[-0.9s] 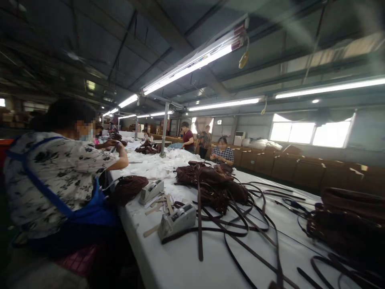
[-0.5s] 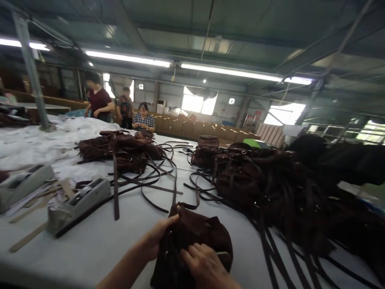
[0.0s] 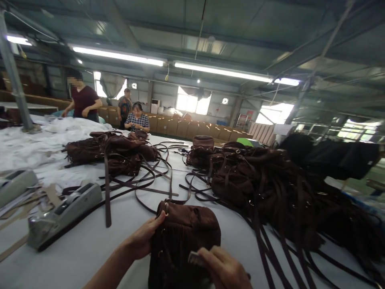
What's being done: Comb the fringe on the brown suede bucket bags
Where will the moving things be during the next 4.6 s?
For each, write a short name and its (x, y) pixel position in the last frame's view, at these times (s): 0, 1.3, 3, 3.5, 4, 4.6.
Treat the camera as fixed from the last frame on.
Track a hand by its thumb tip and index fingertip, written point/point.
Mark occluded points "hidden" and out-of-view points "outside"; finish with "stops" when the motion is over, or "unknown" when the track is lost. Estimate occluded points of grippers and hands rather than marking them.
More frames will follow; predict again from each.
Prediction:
brown suede fringed bucket bag: (184, 243) (171, 220) (183, 234) (196, 246) (170, 233) (171, 240)
small gray comb: hidden (213, 261) hidden (283, 249) (235, 235) (198, 240)
left hand: (168, 212)/(176, 217) (167, 205)/(162, 212) (172, 199)/(171, 208) (180, 222)/(176, 230) (154, 215)/(154, 224) (160, 213)/(159, 215)

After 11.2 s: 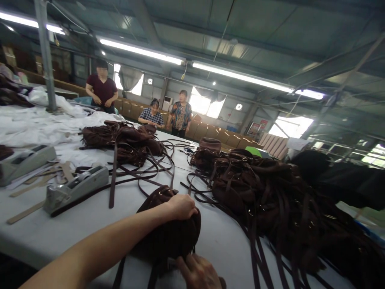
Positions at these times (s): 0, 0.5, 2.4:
brown suede fringed bucket bag: (168, 228) (169, 228) (182, 230)
small gray comb: (188, 261) (188, 249) (206, 236)
left hand: (199, 214)/(192, 214) (200, 211)/(193, 212) (184, 194)/(185, 193)
right hand: (187, 269)/(178, 259) (202, 252)/(190, 240) (219, 237)/(208, 227)

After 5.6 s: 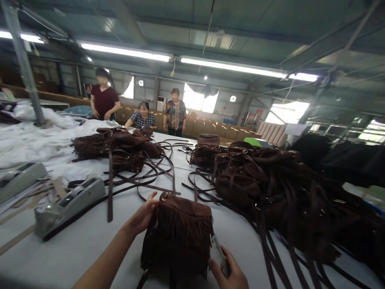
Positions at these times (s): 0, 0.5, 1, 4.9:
brown suede fringed bucket bag: (179, 237) (173, 234) (185, 244) (179, 259)
small gray comb: (220, 255) (209, 248) (172, 254) (210, 277)
left hand: (159, 200)/(158, 191) (154, 222)/(162, 222) (170, 220)/(182, 227) (156, 233)/(161, 218)
right hand: (210, 250)/(214, 242) (205, 245)/(207, 244) (187, 255)/(176, 248) (208, 270)/(208, 275)

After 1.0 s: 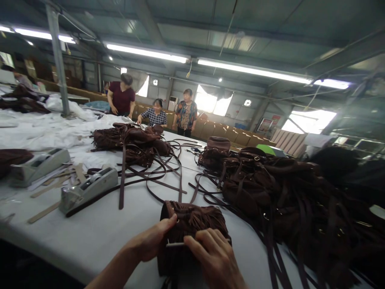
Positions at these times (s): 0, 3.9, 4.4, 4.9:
brown suede fringed bucket bag: (191, 238) (184, 252) (189, 262) (192, 260)
small gray comb: (180, 245) (213, 274) (219, 273) (207, 257)
left hand: (179, 214)/(189, 223) (165, 224)/(169, 212) (175, 228)/(178, 228) (178, 223)/(181, 223)
right hand: (194, 247)/(184, 240) (211, 268)/(210, 272) (215, 274)/(212, 277) (219, 259)/(212, 252)

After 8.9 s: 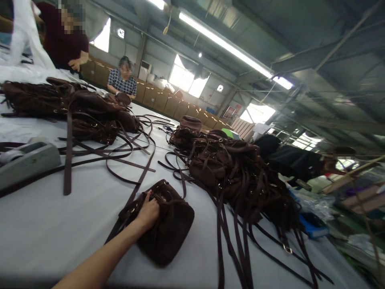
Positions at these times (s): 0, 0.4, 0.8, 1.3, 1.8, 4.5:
brown suede fringed bucket bag: (161, 222) (163, 225) (158, 216) (155, 220) (146, 240) (140, 206)
small gray comb: hidden hidden (185, 212) (170, 210) (159, 250) hidden
left hand: (163, 204)/(169, 206) (183, 213)/(181, 199) (165, 190)/(168, 201) (174, 232)/(175, 237) (173, 202)/(170, 218) (128, 187)/(127, 198)

